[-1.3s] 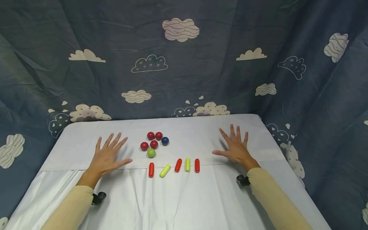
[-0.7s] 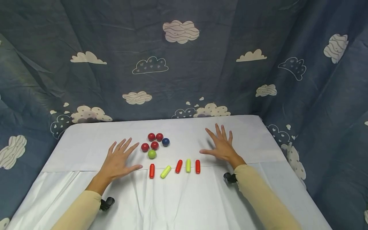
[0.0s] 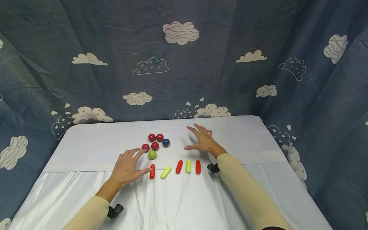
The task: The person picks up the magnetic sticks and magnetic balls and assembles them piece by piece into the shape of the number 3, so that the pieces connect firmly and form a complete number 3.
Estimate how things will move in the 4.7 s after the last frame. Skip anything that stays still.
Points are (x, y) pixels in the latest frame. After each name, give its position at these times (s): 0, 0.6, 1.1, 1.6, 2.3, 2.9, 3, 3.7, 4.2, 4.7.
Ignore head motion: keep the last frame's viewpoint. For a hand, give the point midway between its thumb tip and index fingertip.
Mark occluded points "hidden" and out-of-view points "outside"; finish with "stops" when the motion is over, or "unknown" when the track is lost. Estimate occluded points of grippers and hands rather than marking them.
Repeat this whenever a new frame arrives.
left hand: (154, 159) (158, 161) (160, 165) (161, 166) (162, 168) (161, 169) (161, 169) (161, 168) (162, 168) (167, 173)
right hand: (191, 137) (180, 137) (175, 140) (172, 142) stops

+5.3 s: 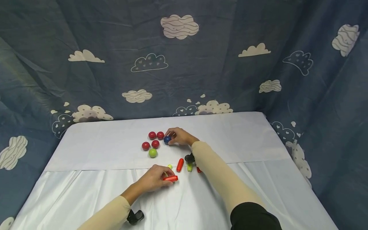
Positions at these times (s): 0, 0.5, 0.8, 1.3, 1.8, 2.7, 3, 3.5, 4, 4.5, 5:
red magnetic stick: (171, 179) (178, 184) stops
blue magnetic ball: (167, 139) (167, 140) (168, 140) (168, 139) (169, 139) (177, 139) (182, 143) (191, 155) (193, 168) (194, 179) (192, 180)
left hand: (179, 180) (186, 184) stops
right hand: (173, 140) (173, 140) (173, 140) (172, 140) (173, 139) (181, 139) (186, 143) (194, 156) (198, 169) (199, 179) (196, 181)

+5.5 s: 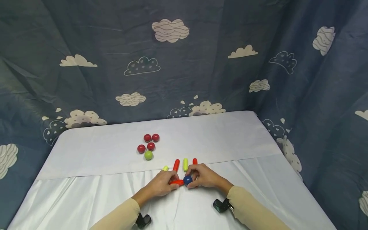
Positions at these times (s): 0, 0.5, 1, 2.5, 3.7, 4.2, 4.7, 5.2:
left hand: (184, 184) (184, 183) (183, 183) (156, 155) (153, 157) (153, 158) (155, 158) (158, 161)

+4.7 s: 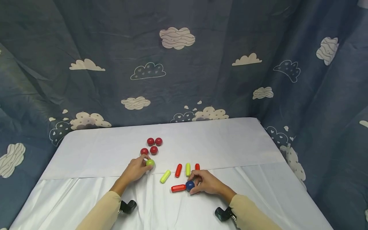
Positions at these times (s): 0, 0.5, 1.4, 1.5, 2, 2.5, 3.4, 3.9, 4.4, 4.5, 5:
green magnetic ball: (150, 164) (153, 166) (156, 177) (157, 177) (160, 185) (163, 189) (166, 188) stops
left hand: (157, 162) (161, 165) (164, 176) (165, 177) (168, 186) (170, 188) (174, 187) (174, 186) (180, 185) (181, 185) (183, 187)

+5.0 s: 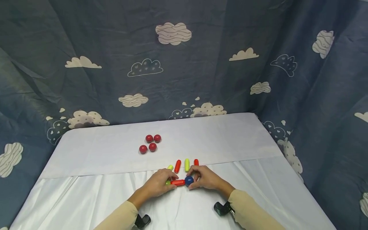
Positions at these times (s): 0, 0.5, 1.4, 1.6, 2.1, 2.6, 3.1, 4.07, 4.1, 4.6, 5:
red magnetic stick: (196, 163) (196, 163) (196, 163) (196, 163) (196, 166) (195, 168) (193, 169) (188, 169) stops
right hand: (193, 181) (193, 181) (201, 165) (202, 161) (198, 162) (198, 164) (194, 165) (190, 165) (190, 165) (190, 165) (191, 162)

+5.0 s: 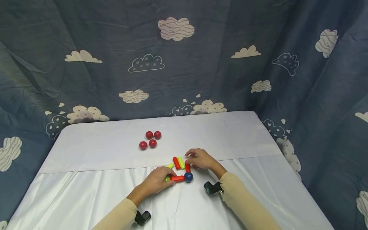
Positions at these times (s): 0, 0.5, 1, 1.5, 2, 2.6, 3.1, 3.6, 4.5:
red magnetic ball: (158, 135) (158, 135) (158, 135) (158, 135) (157, 135) (160, 134) (166, 135) (172, 139) (183, 146)
right hand: (191, 159) (188, 148) (178, 141) (167, 134) (162, 134) (165, 135) (170, 135) (174, 138) (186, 148)

